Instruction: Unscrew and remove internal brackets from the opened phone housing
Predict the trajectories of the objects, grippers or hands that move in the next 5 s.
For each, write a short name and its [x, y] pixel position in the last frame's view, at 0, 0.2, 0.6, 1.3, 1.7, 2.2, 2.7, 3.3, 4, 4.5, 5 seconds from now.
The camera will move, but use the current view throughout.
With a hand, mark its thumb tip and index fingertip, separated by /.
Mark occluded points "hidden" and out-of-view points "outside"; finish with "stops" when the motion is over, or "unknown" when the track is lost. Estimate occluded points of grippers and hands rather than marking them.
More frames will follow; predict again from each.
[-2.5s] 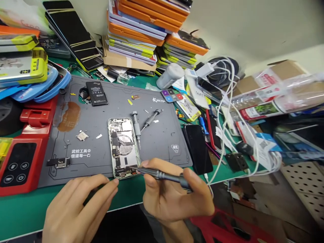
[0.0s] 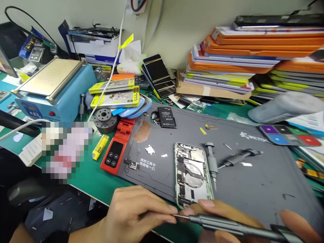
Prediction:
gray precision screwdriver: hidden hidden [231, 220] [232, 215] [227, 212] [245, 217] [232, 204] [222, 200] [217, 200] [224, 204] [218, 201]
left hand: [178, 222]/[176, 214] [175, 220]/[178, 213] [173, 218]/[177, 214] [169, 207]/[183, 209] [167, 207]/[184, 208] [179, 217]/[181, 201] [178, 206]/[184, 198] [178, 206]/[184, 197] [179, 207]/[186, 197] [180, 205]/[186, 198] [176, 204]/[185, 199]

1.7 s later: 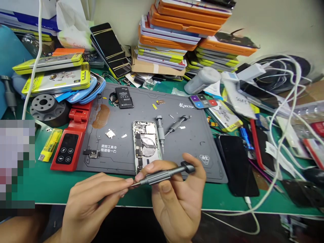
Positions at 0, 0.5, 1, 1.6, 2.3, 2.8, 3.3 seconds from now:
gray precision screwdriver: [162, 175] [173, 174] [165, 168] [158, 167] [154, 169] [158, 170] [155, 170]
left hand: [122, 188]/[135, 185] [131, 194]/[133, 178] [134, 182]/[139, 173] [134, 182]/[139, 172] [135, 182]/[140, 171] [135, 181]/[140, 173] [132, 181]/[139, 173]
right hand: [163, 177]/[185, 157] [182, 175]/[202, 149] [157, 168]/[183, 160] [153, 168]/[173, 160] [169, 176]/[173, 163] [171, 176]/[172, 165] [163, 171]/[164, 165]

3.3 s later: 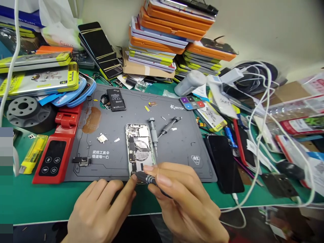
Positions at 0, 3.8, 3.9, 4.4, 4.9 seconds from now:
gray precision screwdriver: [149, 180] [143, 194] [144, 196] [148, 193] [151, 190]
left hand: [126, 190]/[134, 181] [138, 211]/[133, 193] [135, 210]/[135, 192] [130, 195]/[132, 192] [127, 197]/[133, 191]
right hand: [158, 179]/[158, 175] [148, 192]/[151, 204] [151, 198]/[168, 219] [167, 200]/[155, 191] [156, 196]/[166, 217]

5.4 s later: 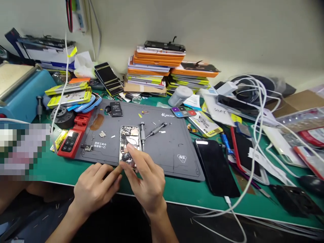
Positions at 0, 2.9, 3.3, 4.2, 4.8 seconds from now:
gray precision screwdriver: [130, 159] hidden [133, 141] stops
gray precision screwdriver: [156, 130] [156, 134] [149, 131] [128, 155] [126, 155]
right hand: [125, 160]/[129, 147] [161, 132]/[162, 131] [152, 133]/[157, 123] [125, 156]/[134, 137] [125, 159]/[133, 137]

